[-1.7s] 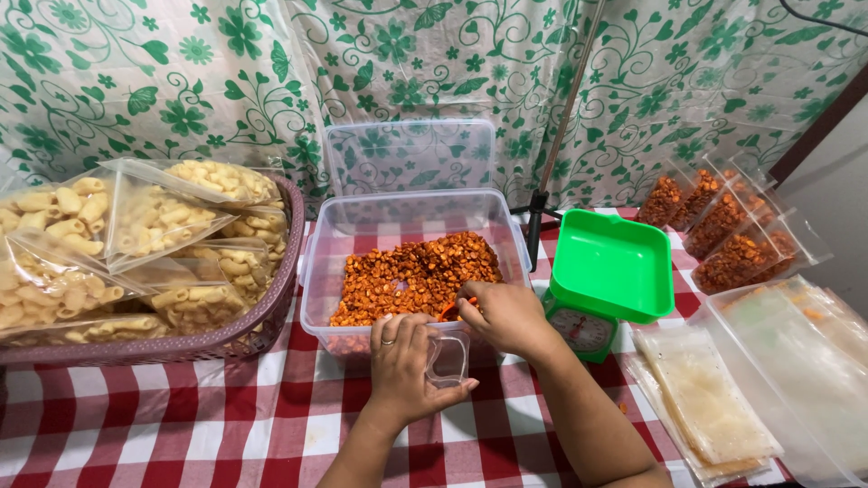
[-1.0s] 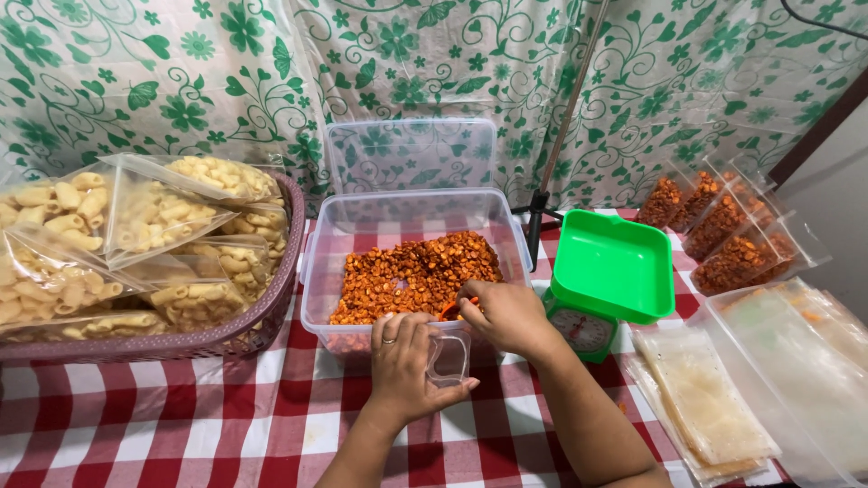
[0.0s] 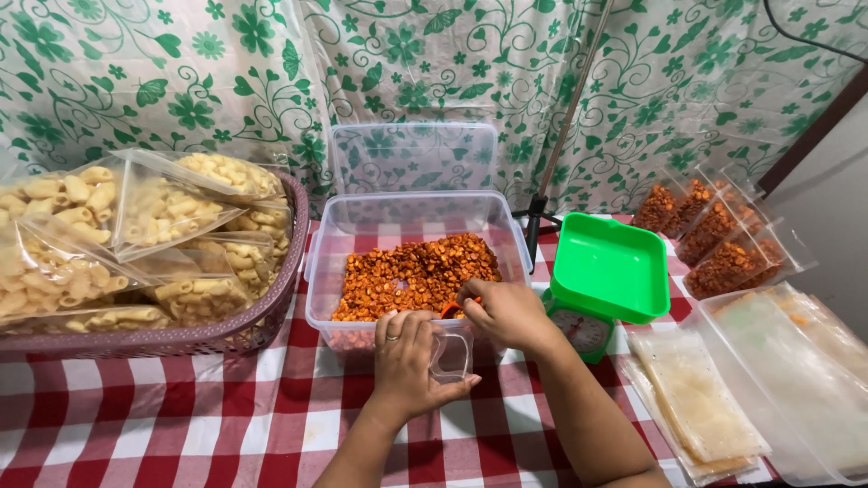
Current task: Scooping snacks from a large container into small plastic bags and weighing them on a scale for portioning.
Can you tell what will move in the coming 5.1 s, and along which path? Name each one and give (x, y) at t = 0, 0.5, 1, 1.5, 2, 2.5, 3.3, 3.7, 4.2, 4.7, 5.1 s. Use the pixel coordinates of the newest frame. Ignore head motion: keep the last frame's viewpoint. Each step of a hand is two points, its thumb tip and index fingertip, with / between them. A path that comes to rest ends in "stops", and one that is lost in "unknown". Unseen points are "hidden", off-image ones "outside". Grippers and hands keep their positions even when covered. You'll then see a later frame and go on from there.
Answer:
orange plastic ladle: (456, 309) (455, 308) (456, 305) (453, 306) (454, 306) (453, 305) (453, 304) (451, 303) (428, 254) (435, 250) (440, 247)
right hand: (469, 302)/(464, 304) (459, 298)/(463, 299) (457, 296)/(466, 299) (457, 295)/(463, 299) (458, 295)/(464, 298) (457, 297)/(465, 297) (456, 297)/(462, 297) (454, 301)/(460, 303) (430, 258)/(426, 265) (392, 285)/(389, 287) (385, 270)/(408, 284)

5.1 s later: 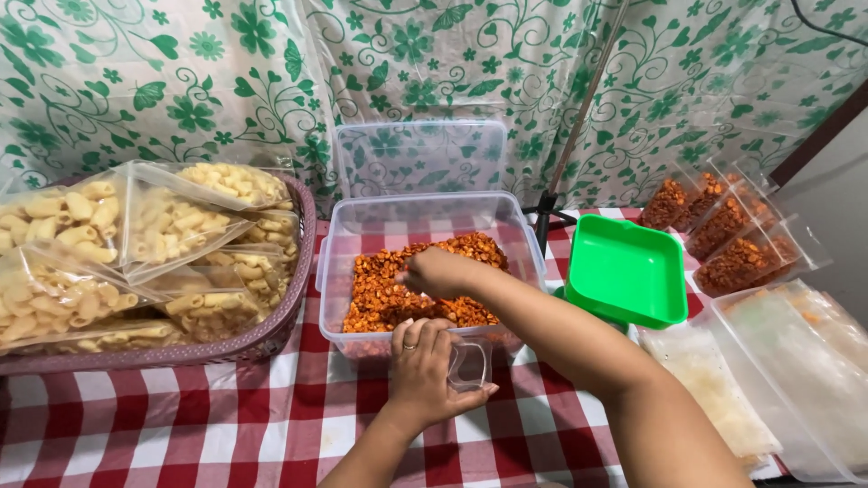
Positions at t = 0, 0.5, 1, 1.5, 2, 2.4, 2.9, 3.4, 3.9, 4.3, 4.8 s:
small clear plastic bag: (469, 365) (466, 368) (436, 275) (430, 274) (435, 267) (425, 270) (381, 279) stops
orange plastic ladle: (452, 257) (459, 253) (506, 206) (524, 172) (478, 219) (489, 191) (448, 222) (422, 241) (404, 255) (424, 258) (430, 264)
left hand: (494, 390)/(449, 342) (499, 405)/(458, 347) (473, 320)/(423, 211) (481, 254)/(447, 218) (477, 256)/(446, 223) (462, 250)/(431, 212) (424, 294)/(372, 254) (427, 293)/(377, 260) stops
right hand: (395, 278)/(418, 292) (453, 204)/(451, 235) (523, 172)/(526, 164) (552, 134)/(557, 132) (483, 232)/(470, 226) (491, 237)/(464, 234) (393, 259)/(392, 258) (397, 290)/(399, 288) (406, 269)/(415, 279) (401, 234)/(408, 244) (401, 228)/(407, 239)

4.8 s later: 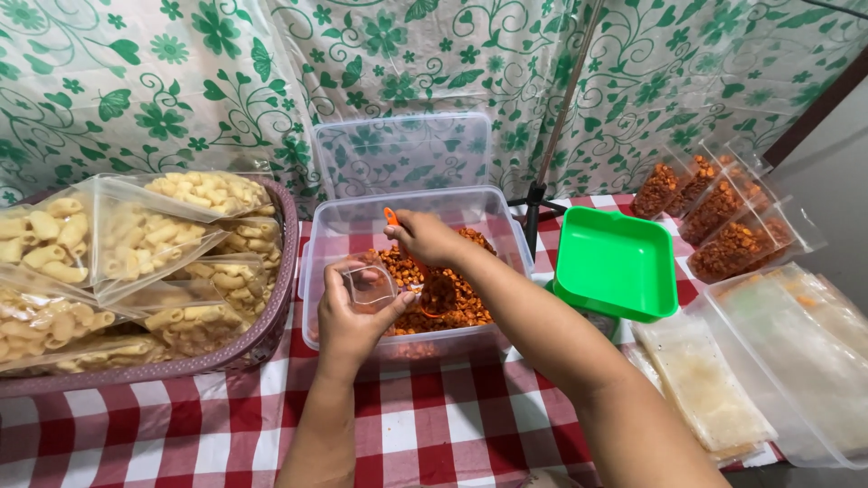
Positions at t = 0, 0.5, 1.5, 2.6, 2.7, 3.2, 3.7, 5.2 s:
small clear plastic bag: (368, 286) (368, 286) (370, 287) (372, 288) (372, 289) (371, 289) (372, 288) (418, 278)
orange plastic ladle: (416, 264) (417, 265) (421, 267) (424, 261) (426, 260) (425, 263) (424, 256) (438, 212)
left hand: (413, 297)/(362, 266) (414, 297)/(362, 266) (414, 300)/(363, 269) (414, 300)/(364, 269) (415, 300)/(365, 271) (414, 300)/(365, 271) (415, 299)/(366, 271) (462, 271)/(424, 240)
right hand: (385, 229)/(392, 239) (383, 231)/(394, 240) (385, 232)/(395, 240) (391, 221)/(399, 231) (392, 219)/(399, 228) (388, 226)/(402, 230) (393, 213)/(401, 222) (434, 205)/(428, 198)

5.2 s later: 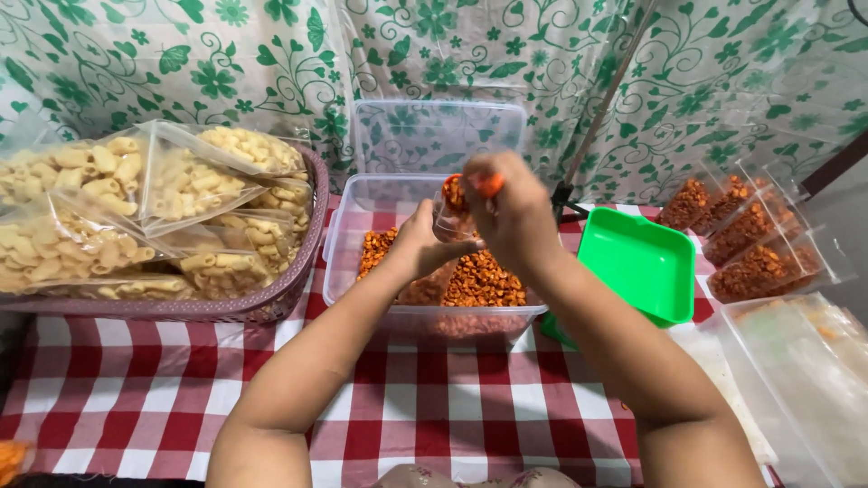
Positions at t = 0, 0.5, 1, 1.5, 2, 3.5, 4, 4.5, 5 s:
small clear plastic bag: (441, 255) (391, 256) stops
orange plastic ladle: (471, 188) (445, 165) (439, 202) (434, 230) (430, 252) stops
left hand: (485, 252)/(450, 220) (426, 239)/(385, 211) (421, 267)/(380, 233) (422, 267)/(379, 234) (421, 269)/(379, 236) (421, 270)/(380, 244) stops
right hand: (467, 182)/(463, 173) (448, 165)/(435, 149) (396, 272)/(397, 271) (400, 268)/(403, 267) (408, 224)/(418, 232) stops

